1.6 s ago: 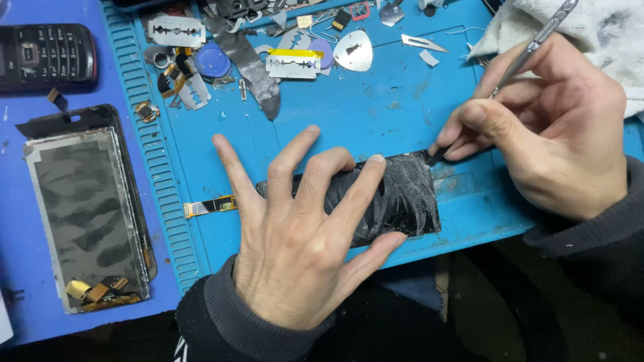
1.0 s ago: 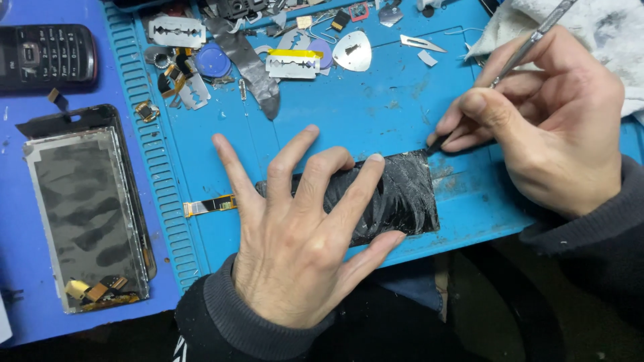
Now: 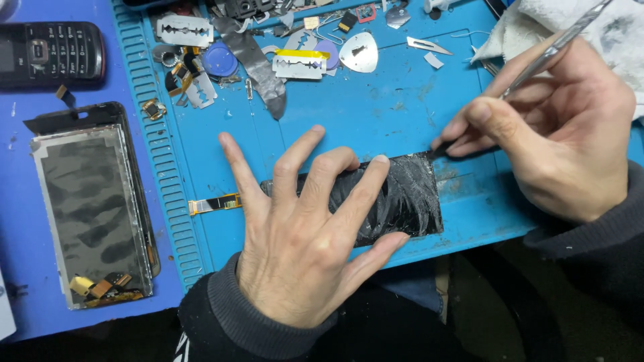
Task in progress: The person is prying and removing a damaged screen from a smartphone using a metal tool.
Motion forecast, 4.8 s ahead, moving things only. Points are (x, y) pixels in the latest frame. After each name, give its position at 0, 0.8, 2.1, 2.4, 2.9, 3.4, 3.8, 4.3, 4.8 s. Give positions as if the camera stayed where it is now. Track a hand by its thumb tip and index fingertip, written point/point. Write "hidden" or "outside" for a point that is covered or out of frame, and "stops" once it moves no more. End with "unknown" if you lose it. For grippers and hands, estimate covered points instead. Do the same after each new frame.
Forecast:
metal pry tool: (523, 74) (535, 73) (566, 103) (567, 102) (544, 89) (537, 100) (528, 109) (534, 103) (523, 110)
right hand: (472, 105)/(499, 81) (479, 98)/(502, 81) (517, 122)/(542, 109) (511, 104)/(501, 108) (489, 105)/(532, 75) (491, 111)/(527, 87) (473, 125)/(510, 100) (491, 106)/(523, 80) (470, 129)/(508, 100)

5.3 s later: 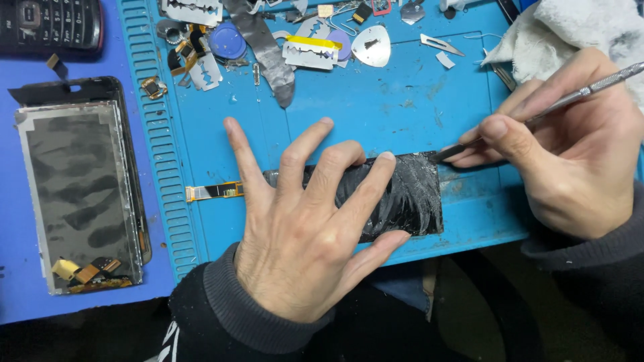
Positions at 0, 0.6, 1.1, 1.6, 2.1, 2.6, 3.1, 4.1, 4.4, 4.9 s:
metal pry tool: (549, 109) (550, 109) (546, 111) (548, 110) (530, 77) (538, 77) (529, 85) (529, 80) (528, 83) (532, 80)
right hand: (490, 125)/(536, 97) (489, 128)/(536, 103) (487, 133)/(529, 106) (489, 130)/(534, 102) (483, 106)/(539, 56) (483, 114)/(539, 63) (479, 125)/(518, 82) (479, 116)/(518, 77) stops

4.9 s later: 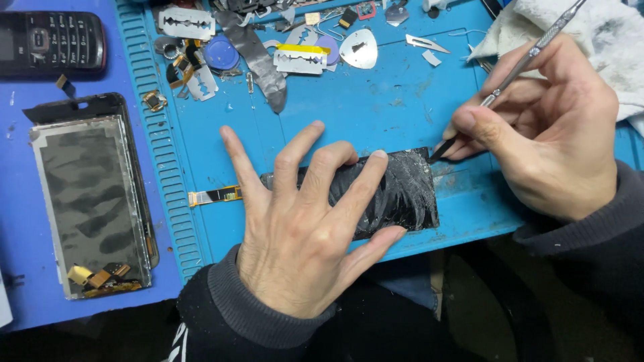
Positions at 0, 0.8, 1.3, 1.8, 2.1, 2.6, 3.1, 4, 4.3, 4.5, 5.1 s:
metal pry tool: (510, 76) (511, 76) (512, 77) (509, 82) (513, 79) (516, 84) (509, 82) (507, 88) (509, 92) (509, 91) (533, 80)
left hand: (401, 234)/(386, 158) (399, 235)/(384, 160) (401, 235)/(383, 160) (398, 233)/(381, 158) (399, 233)/(381, 158) (399, 234)/(381, 160) (401, 238)/(375, 159) (398, 257)/(374, 175) (399, 260)/(375, 176) (401, 260)/(376, 177) (391, 246)/(375, 170)
right hand: (463, 117)/(498, 79) (466, 114)/(502, 77) (466, 112)/(501, 73) (460, 119)/(490, 87) (464, 117)/(495, 82) (463, 123)/(493, 92) (458, 133)/(473, 105) (457, 132)/(471, 107) (457, 134)/(471, 112) (458, 135)/(474, 110) (463, 132)/(491, 106)

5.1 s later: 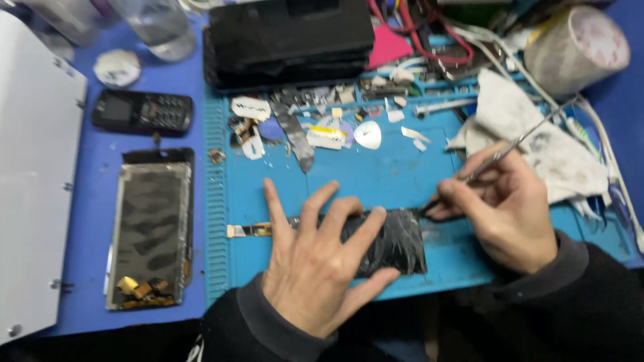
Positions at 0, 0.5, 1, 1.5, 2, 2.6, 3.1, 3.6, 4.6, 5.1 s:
metal pry tool: (495, 158) (484, 153) (480, 153) (478, 156) (481, 158) (483, 160) stops
left hand: (393, 274)/(382, 211) (397, 261)/(384, 200) (396, 258)/(386, 197) (397, 259)/(385, 197) (397, 260)/(384, 199) stops
right hand: (448, 191)/(468, 174) (446, 176)/(470, 155) (444, 178)/(466, 156) (442, 179)/(465, 158) (443, 181)/(464, 162) stops

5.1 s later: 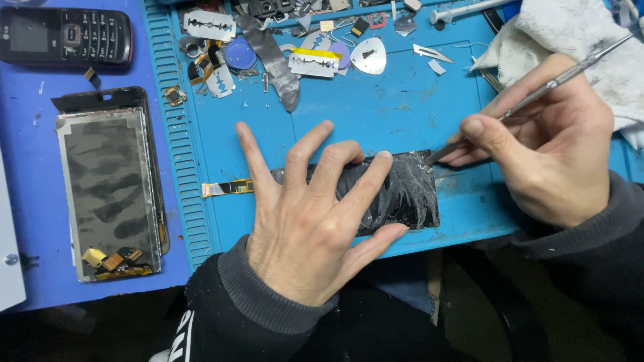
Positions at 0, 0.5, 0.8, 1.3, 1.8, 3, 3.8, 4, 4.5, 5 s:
metal pry tool: (526, 100) (523, 102) (534, 95) (533, 92) (529, 92) (520, 107) (552, 92) (565, 90) (532, 69) (520, 76)
left hand: (403, 229)/(388, 160) (403, 229)/(389, 157) (404, 230)/(390, 158) (403, 229)/(388, 157) (404, 227)/(388, 157) (416, 248)/(389, 169) (410, 242)/(388, 168) (404, 242)/(393, 166) (404, 227)/(391, 152) (406, 221)/(394, 147)
right hand: (470, 124)/(504, 104) (468, 126)/(499, 106) (476, 115)/(511, 95) (476, 115)/(509, 94) (473, 114)/(506, 96) (464, 145)/(479, 131) (500, 119)/(512, 82) (510, 120)/(520, 99) (494, 96)/(522, 60) (475, 109)/(505, 81)

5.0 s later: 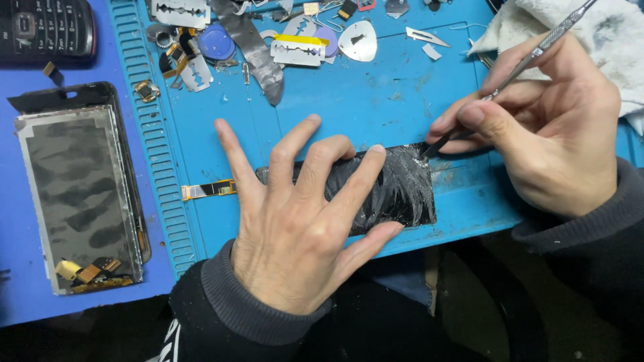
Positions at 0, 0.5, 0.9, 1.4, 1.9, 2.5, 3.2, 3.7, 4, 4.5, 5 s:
metal pry tool: (512, 73) (513, 75) (509, 85) (509, 82) (512, 81) (512, 84) (506, 87) (507, 93) (507, 96) (515, 84) (517, 85)
left hand: (398, 229)/(381, 153) (396, 227)/(379, 152) (396, 228)/(379, 153) (397, 227)/(379, 155) (396, 226)/(379, 153) (396, 227)/(379, 155) (362, 195)/(379, 165) (403, 245)/(378, 169) stops
right hand: (466, 109)/(497, 79) (468, 103)/(501, 77) (463, 121)/(491, 90) (462, 115)/(493, 84) (466, 110)/(495, 81) (468, 113)/(493, 86) (463, 123)/(471, 109) (465, 125)/(475, 110) (465, 127)/(475, 108) (473, 118)/(483, 98) (482, 111)/(486, 97)

